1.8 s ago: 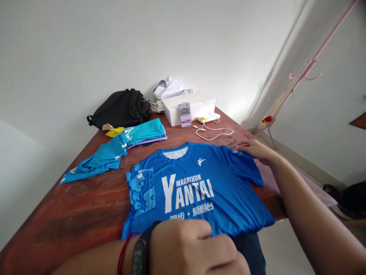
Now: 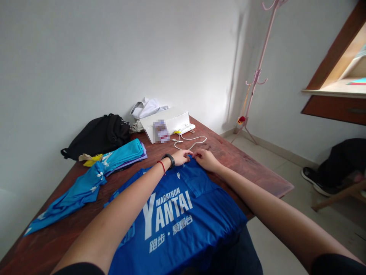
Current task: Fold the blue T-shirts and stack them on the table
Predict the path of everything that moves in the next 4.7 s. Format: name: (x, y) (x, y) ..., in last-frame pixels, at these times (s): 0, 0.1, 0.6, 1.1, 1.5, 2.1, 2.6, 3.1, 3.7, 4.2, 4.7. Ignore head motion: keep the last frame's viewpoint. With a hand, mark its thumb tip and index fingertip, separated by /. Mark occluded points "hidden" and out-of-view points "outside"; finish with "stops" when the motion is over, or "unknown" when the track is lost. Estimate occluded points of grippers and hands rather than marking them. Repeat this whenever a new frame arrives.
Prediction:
left hand: (190, 161)/(195, 157) (190, 160)/(194, 157) (190, 161)/(190, 158) (201, 178)/(200, 166) (208, 193)/(209, 174) (208, 223)/(210, 194) (199, 232)/(203, 203) (200, 232)/(204, 204) (202, 234)/(204, 203) (200, 223)/(200, 192) (198, 215)/(198, 191)
right hand: (198, 158)/(193, 159) (198, 160)/(194, 160) (196, 161)/(194, 162) (200, 157)/(199, 156) (196, 159)/(194, 157) (197, 157)/(196, 157) (197, 158)/(197, 157) (185, 177)/(181, 169) (186, 175)/(183, 165) (190, 169)/(188, 158) (193, 167)/(192, 157)

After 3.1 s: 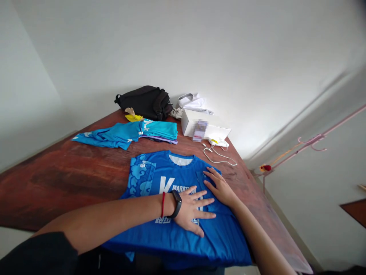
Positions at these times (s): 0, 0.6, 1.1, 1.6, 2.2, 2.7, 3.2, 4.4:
left hand: (206, 238)/(218, 217) (206, 240)/(217, 216) (209, 230)/(218, 204) (208, 222)/(216, 202) (207, 222)/(213, 202) (209, 220)/(216, 203) (211, 221)/(216, 203) (190, 191)/(193, 174)
right hand: (205, 182)/(203, 172) (205, 181)/(204, 170) (210, 178)/(212, 168) (213, 178)/(215, 169) (217, 177)/(219, 167) (218, 177)/(218, 168) (219, 175)/(218, 169) (224, 172)/(221, 168)

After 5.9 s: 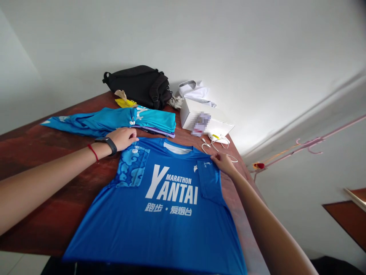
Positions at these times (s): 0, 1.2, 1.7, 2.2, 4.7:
blue Yantai Marathon T-shirt: (169, 197) (168, 208) (167, 209) (167, 213) (167, 202)
left hand: (139, 138)/(133, 140) (68, 230)/(96, 216) (60, 252)/(88, 235) (72, 233)/(82, 236) (66, 259)/(104, 238)
right hand: (210, 156)/(215, 161) (238, 262)/(242, 262) (233, 261)/(232, 248) (244, 241)/(245, 238) (234, 270)/(223, 250)

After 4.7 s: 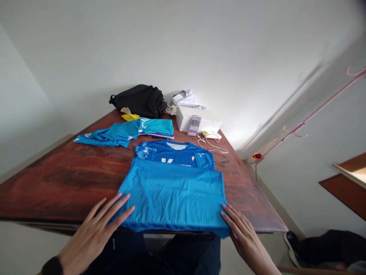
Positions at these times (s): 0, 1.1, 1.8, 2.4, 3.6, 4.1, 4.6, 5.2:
blue Yantai Marathon T-shirt: (174, 186) (178, 173) (177, 174) (180, 175) hidden (173, 189) (172, 178) (173, 179)
left hand: (113, 223)/(135, 208) (141, 180)/(145, 166) (133, 178)/(135, 179) (123, 170)/(126, 164) unknown
right hand: (232, 228)/(221, 214) (220, 195)/(215, 180) (226, 201)/(214, 199) (241, 190)/(236, 189) unknown

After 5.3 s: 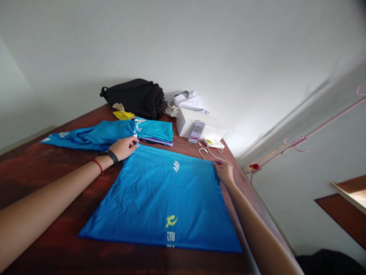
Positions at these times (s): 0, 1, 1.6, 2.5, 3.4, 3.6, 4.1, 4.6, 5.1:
blue Yantai Marathon T-shirt: (168, 197) (169, 198) (169, 198) (169, 198) (172, 197) (172, 197) (163, 223) (172, 236) (166, 205)
left hand: (139, 145)/(138, 143) (156, 175)/(158, 161) (175, 175)/(178, 163) (92, 232)/(114, 208) (81, 231)/(91, 221) (77, 235)/(87, 225) unknown
right hand: (214, 163)/(214, 164) (191, 185)/(195, 172) (181, 174)/(185, 163) (225, 234)/(218, 212) (241, 250)/(232, 241) (244, 251)/(236, 244) outside (302, 215)/(287, 208) (211, 165)/(214, 169)

